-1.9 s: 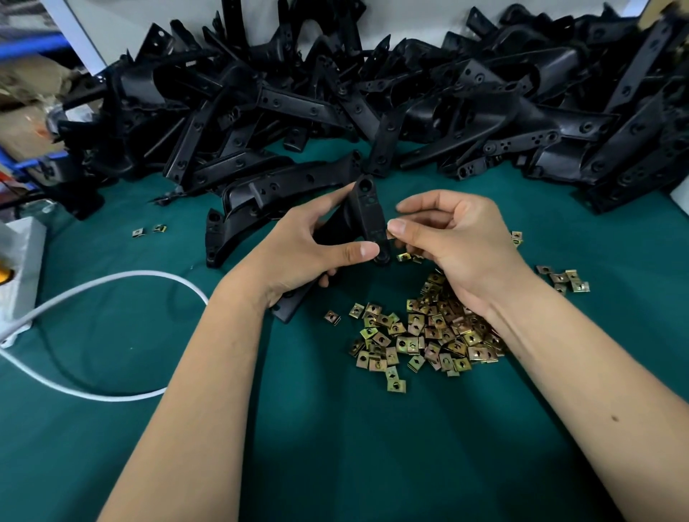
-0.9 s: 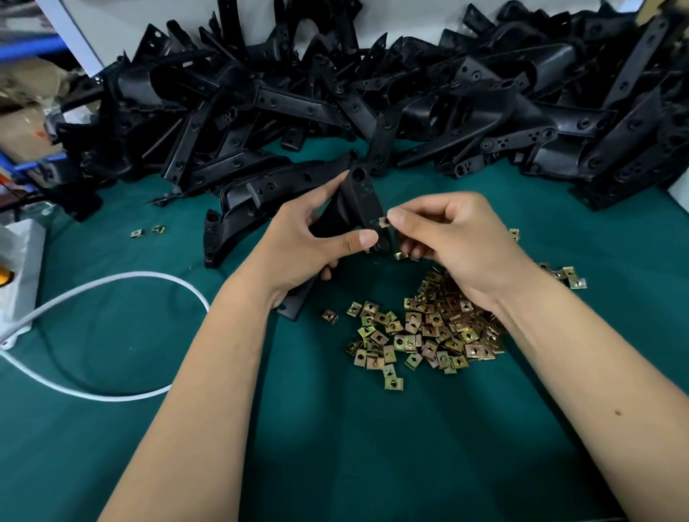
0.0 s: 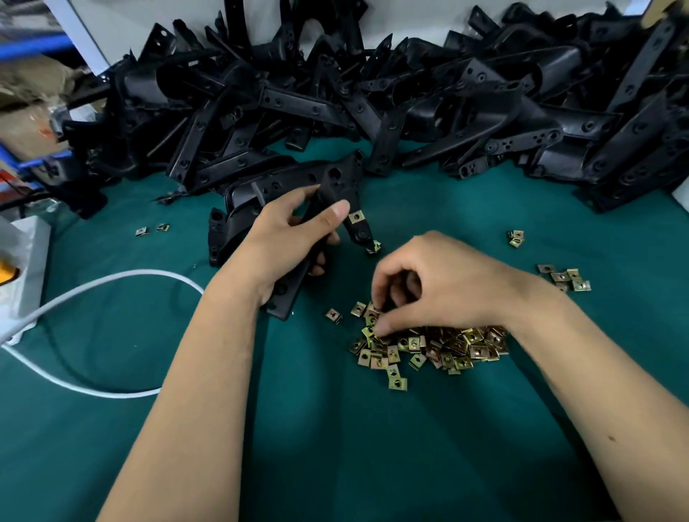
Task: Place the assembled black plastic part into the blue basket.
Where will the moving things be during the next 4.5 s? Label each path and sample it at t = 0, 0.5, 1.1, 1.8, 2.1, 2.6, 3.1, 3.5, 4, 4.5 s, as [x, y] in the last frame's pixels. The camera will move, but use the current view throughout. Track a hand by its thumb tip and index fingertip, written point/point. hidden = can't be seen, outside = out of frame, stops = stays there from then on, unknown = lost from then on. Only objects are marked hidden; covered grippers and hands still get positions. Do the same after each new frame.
black plastic bracket: [314, 235] [338, 269] [345, 270] [345, 276] [352, 277] [337, 269] [366, 268] outside outside outside
brass metal clip: [356, 216] [386, 254] [393, 255] [394, 262] [399, 265] hidden hidden hidden hidden hidden
brass metal clip: [376, 326] [399, 219] [396, 220] [396, 224] [390, 230] hidden hidden hidden hidden hidden
left hand: [344, 204]/[340, 197] [374, 231]/[376, 210] [382, 231]/[384, 215] [383, 236]/[390, 216] [392, 240]/[398, 218] [365, 206]/[358, 216] [400, 202]/[406, 196] outside outside outside
right hand: [369, 328]/[382, 309] [405, 226]/[398, 213] [399, 224]/[397, 210] [400, 225]/[404, 210] [391, 231]/[395, 211] [378, 232]/[393, 237] [398, 225]/[413, 233] outside outside outside

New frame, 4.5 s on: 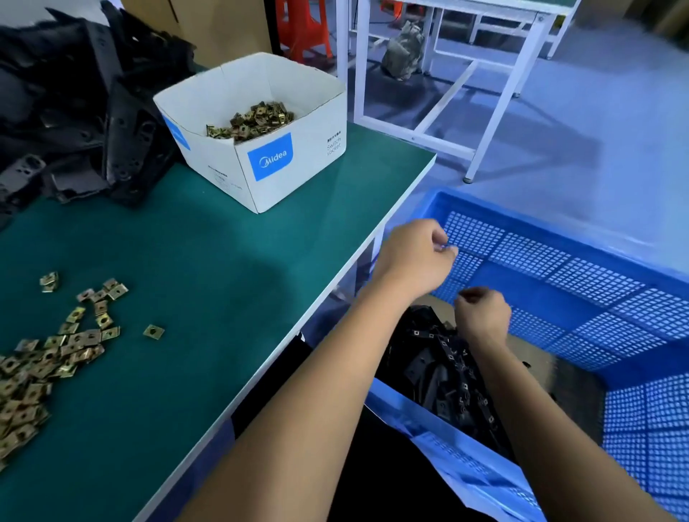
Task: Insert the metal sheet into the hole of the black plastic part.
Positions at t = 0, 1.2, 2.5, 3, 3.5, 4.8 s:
left hand: [452, 246]/[445, 244] outside outside outside outside outside
right hand: [462, 298]/[457, 294] outside outside outside outside outside

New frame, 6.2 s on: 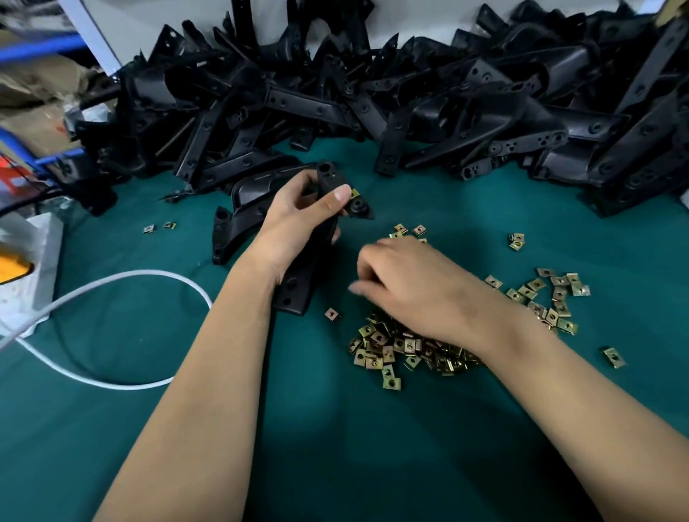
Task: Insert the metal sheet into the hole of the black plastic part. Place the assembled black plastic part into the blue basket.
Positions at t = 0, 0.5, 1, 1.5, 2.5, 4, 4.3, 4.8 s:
black plastic bracket: [314, 242] [329, 253] [349, 261] [360, 262] [356, 268] [407, 246] outside outside
brass metal clip: [354, 194] [378, 218] [403, 243] [406, 253] [398, 220] [469, 199] hidden hidden
brass metal clip: hidden [403, 214] [404, 207] [402, 219] [372, 196] hidden hidden hidden
left hand: [346, 189]/[337, 194] [366, 205]/[365, 204] [392, 229]/[391, 217] [400, 239]/[405, 200] [382, 207]/[376, 186] [439, 171]/[451, 165] outside outside
right hand: [348, 283]/[368, 286] [407, 221]/[400, 209] [406, 210]/[408, 203] [403, 222]/[405, 216] [377, 228]/[392, 228] [444, 203]/[472, 213] outside outside

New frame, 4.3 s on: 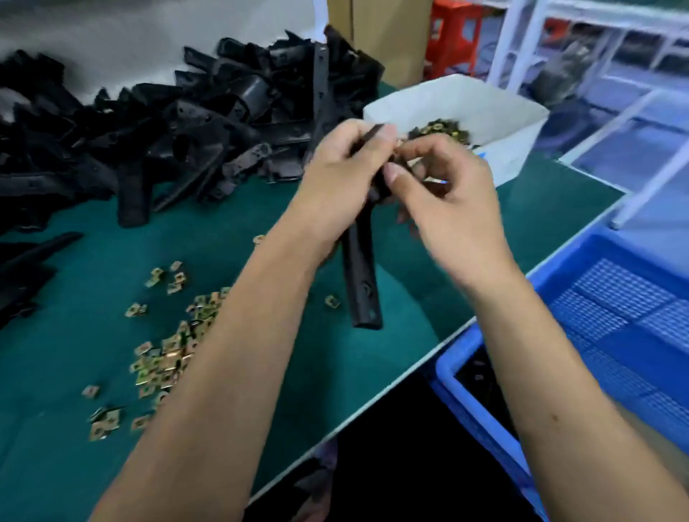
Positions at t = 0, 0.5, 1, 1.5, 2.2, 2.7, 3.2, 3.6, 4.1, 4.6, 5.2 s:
black plastic bracket: [361, 231] [576, 388] [595, 408] hidden hidden hidden hidden hidden hidden hidden hidden
black plastic bracket: [197, 159] [197, 159] [197, 159] [197, 159] [182, 135] [173, 167] [32, 284] [35, 276] [81, 274] [53, 283] [36, 277]
brass metal clip: hidden hidden hidden hidden hidden hidden hidden [146, 274] [159, 260] [151, 268] [194, 217]
left hand: [385, 137]/[391, 151] [602, 376]/[567, 364] [670, 276]/[660, 277] [278, 169]/[285, 176] [221, 194]/[201, 175] [176, 152]/[206, 161] [89, 258]/[90, 247] [54, 252]/[103, 238] [154, 273]/[156, 263] [141, 272]/[144, 269] [116, 264]/[118, 263]
right hand: [389, 168]/[393, 165] [591, 367]/[583, 373] [607, 285]/[608, 304] [319, 208]/[315, 204] [262, 181]/[244, 165] [193, 212]/[182, 164] [221, 258]/[237, 251] [153, 272]/[150, 271] [168, 256]/[156, 249] [154, 276]/[146, 264] [195, 226]/[191, 221]

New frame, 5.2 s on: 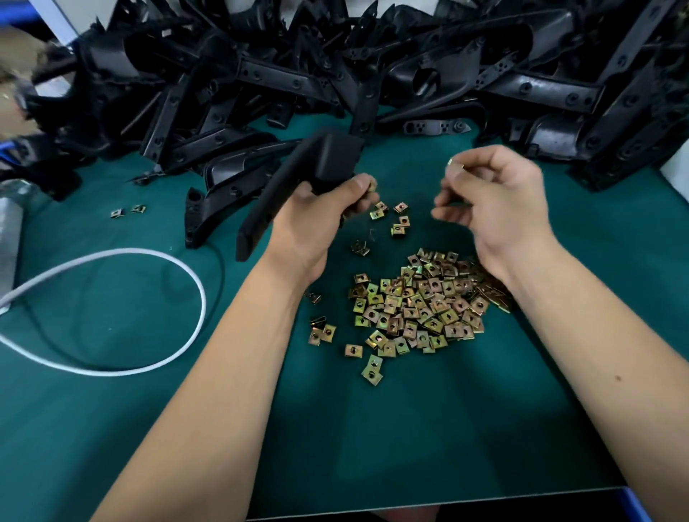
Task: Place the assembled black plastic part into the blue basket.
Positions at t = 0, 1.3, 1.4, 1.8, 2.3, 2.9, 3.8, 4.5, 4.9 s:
black plastic bracket: [310, 172] [316, 188] [314, 186] [311, 182] [306, 185] [322, 183] [354, 206] [393, 217] [389, 207]
brass metal clip: [453, 164] [398, 207] [395, 207] [394, 205] [385, 207] [387, 206] hidden hidden hidden
left hand: [363, 185]/[370, 185] [388, 212]/[383, 207] [387, 213]/[384, 212] [388, 204]/[389, 206] [377, 207]/[376, 202] [385, 197]/[380, 197] [397, 211]/[374, 192] [391, 231]/[382, 197] [382, 219]/[373, 188]
right hand: [448, 174]/[449, 167] [393, 219]/[391, 205] [392, 218]/[393, 209] [396, 210]/[401, 206] [388, 211]/[392, 209] [392, 203]/[401, 204] [399, 194]/[403, 215] [390, 205]/[390, 218] [397, 195]/[395, 188]

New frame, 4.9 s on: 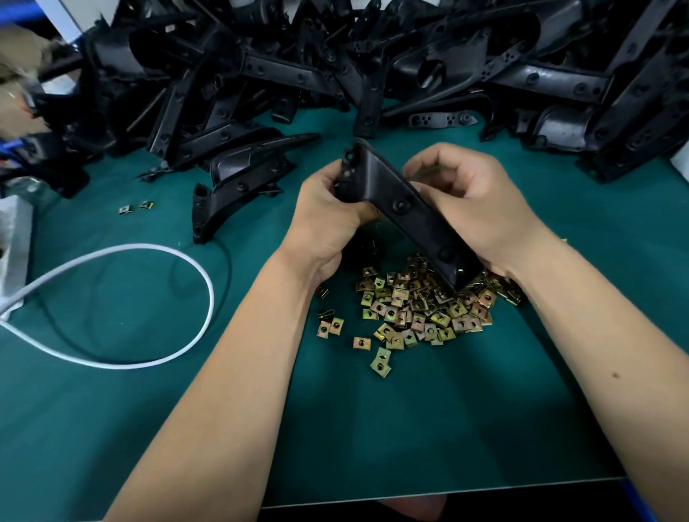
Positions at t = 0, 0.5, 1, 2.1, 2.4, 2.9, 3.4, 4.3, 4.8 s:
black plastic bracket: [395, 200] [392, 221] [373, 196] [295, 168] [319, 166] [312, 171] [317, 170] [326, 165] [267, 172]
brass metal clip: hidden hidden hidden hidden [391, 189] [376, 194] [375, 198] [378, 195] [322, 175]
left hand: [388, 212]/[379, 182] [388, 229]/[384, 203] [359, 199]/[359, 182] [319, 143]/[350, 157] [356, 149]/[373, 168] [352, 149]/[357, 163] [361, 153]/[359, 166] [371, 152]/[371, 168] [297, 137]/[312, 152]
right hand: [403, 188]/[401, 181] [395, 238]/[385, 222] [407, 200]/[402, 201] [423, 182]/[417, 170] [397, 189]/[389, 189] [383, 201]/[391, 184] [381, 205]/[401, 177] [384, 201]/[399, 167] [369, 171]/[377, 168]

